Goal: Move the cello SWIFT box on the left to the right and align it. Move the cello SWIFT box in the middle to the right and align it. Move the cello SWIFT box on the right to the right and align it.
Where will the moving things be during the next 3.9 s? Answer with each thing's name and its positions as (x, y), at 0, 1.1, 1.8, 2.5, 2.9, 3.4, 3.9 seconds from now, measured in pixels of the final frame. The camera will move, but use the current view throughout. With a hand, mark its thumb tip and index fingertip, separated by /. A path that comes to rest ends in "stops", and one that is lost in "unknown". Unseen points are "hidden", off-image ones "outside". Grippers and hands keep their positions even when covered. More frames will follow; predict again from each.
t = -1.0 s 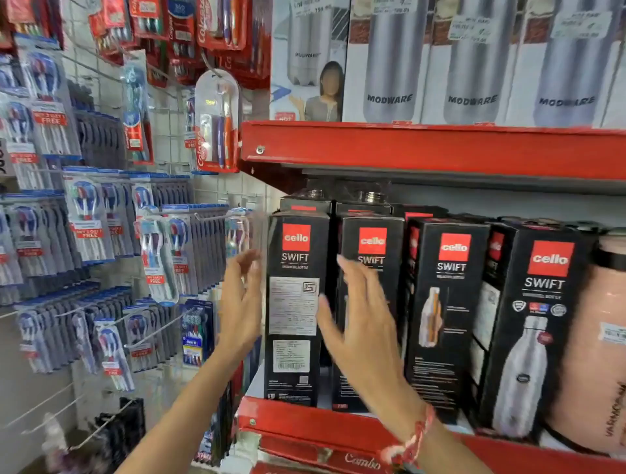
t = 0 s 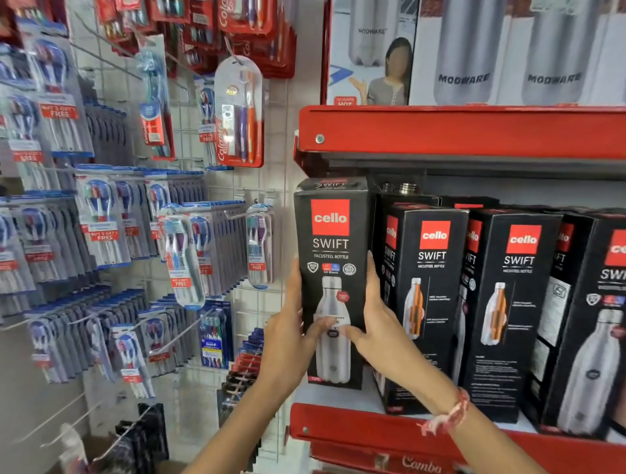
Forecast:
black cello SWIFT box with price sticker: (333, 283) (352, 309) stops
black cello SWIFT box: (419, 308) (443, 299) (426, 296) (402, 308) (423, 314) stops
black cello SWIFT box: (503, 315) (503, 315) (503, 315) (502, 314) (525, 307) (523, 309) (496, 313)
left hand: (331, 316)/(295, 257) (368, 328)/(353, 284) (455, 342)/(398, 270) (412, 349)/(370, 309) (480, 333)/(441, 311) (551, 352)/(494, 277) (509, 342)/(458, 282)
right hand: (343, 324)/(371, 252) (403, 323)/(485, 277) (440, 310)/(465, 258) (466, 332)/(532, 292) (495, 327)/(593, 271) (556, 345)/(583, 259) (519, 336)/(531, 272)

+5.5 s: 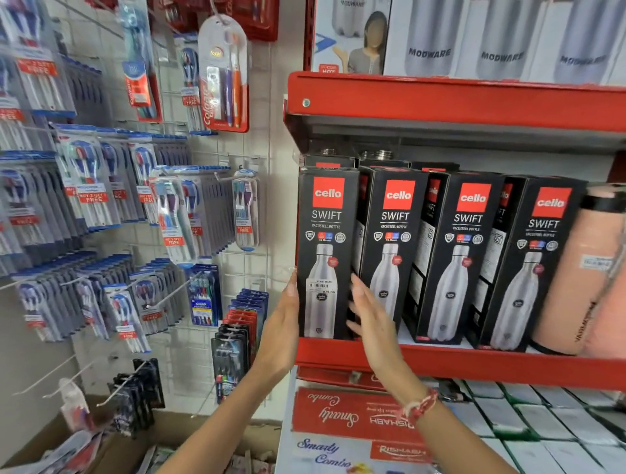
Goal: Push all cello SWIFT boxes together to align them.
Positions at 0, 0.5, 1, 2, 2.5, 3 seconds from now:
right hand: (355, 287)/(351, 269) (401, 289)/(399, 283) (422, 302)/(406, 290) (484, 310)/(458, 312) (542, 327)/(519, 317) (552, 313)/(528, 306)

